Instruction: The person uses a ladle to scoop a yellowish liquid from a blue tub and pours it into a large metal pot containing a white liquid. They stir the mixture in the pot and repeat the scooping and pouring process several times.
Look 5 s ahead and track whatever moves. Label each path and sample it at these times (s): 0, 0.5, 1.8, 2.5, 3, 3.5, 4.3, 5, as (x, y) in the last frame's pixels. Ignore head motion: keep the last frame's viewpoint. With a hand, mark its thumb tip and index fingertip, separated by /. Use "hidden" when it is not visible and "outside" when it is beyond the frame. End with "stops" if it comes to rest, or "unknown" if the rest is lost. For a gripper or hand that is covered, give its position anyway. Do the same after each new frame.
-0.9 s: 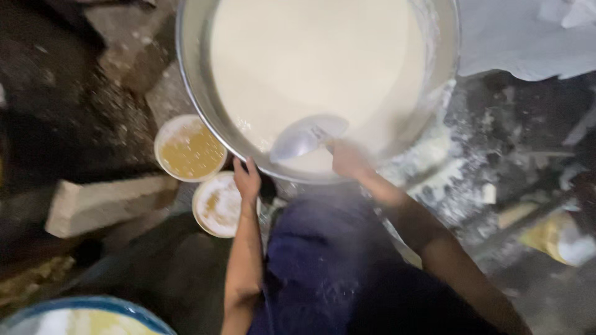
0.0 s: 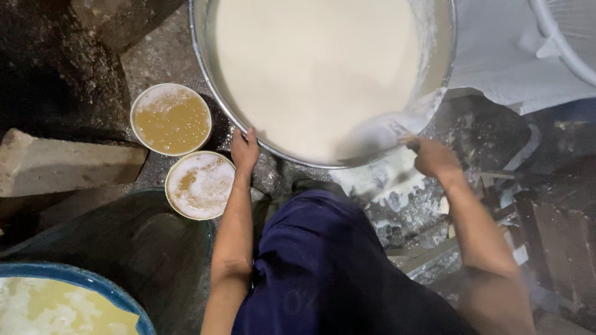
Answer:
wide metal ladle with dark handle: (376, 136) (439, 132) (315, 124) (340, 130) (345, 127) (346, 130) (349, 130) (243, 80)
left hand: (253, 126)/(248, 132) (251, 127)/(244, 129) (243, 131)/(238, 135) (241, 134)/(237, 136) (241, 135)/(238, 138) (242, 135)/(241, 136) (247, 135)/(243, 135) (101, 240)/(65, 255)
right hand: (422, 154)/(417, 146) (496, 161)/(491, 149) (342, 181)/(340, 185) (353, 189)/(349, 192) (359, 188)/(353, 189) (360, 190)/(348, 189) (359, 190)/(353, 190) (270, 169)/(273, 165)

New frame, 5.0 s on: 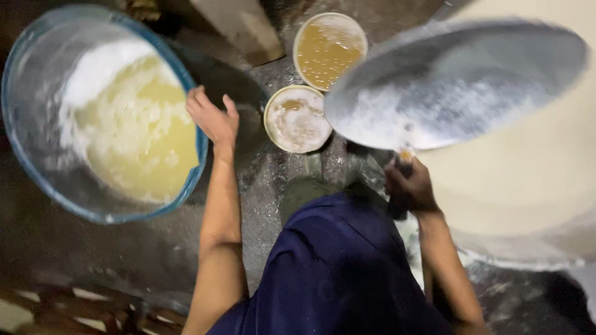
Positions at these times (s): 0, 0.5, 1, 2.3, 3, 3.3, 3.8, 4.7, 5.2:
wide metal ladle with dark handle: (452, 88) (334, 63) (355, 47) (310, 169) outside outside (415, 302) outside (524, 326)
left hand: (230, 96)/(204, 84) (210, 102)/(178, 85) (214, 120)/(185, 105) (215, 101)/(192, 90) (227, 109)/(201, 91) (268, 172)/(253, 157) (271, 262)/(263, 249) (296, 245)/(287, 232) (264, 218)/(257, 216)
right hand: (387, 171)/(391, 170) (309, 109)/(314, 115) (337, 79)/(344, 87) (306, 222)/(304, 229) (457, 321)/(459, 325) (495, 323)/(498, 323) (397, 298)/(397, 300) outside outside

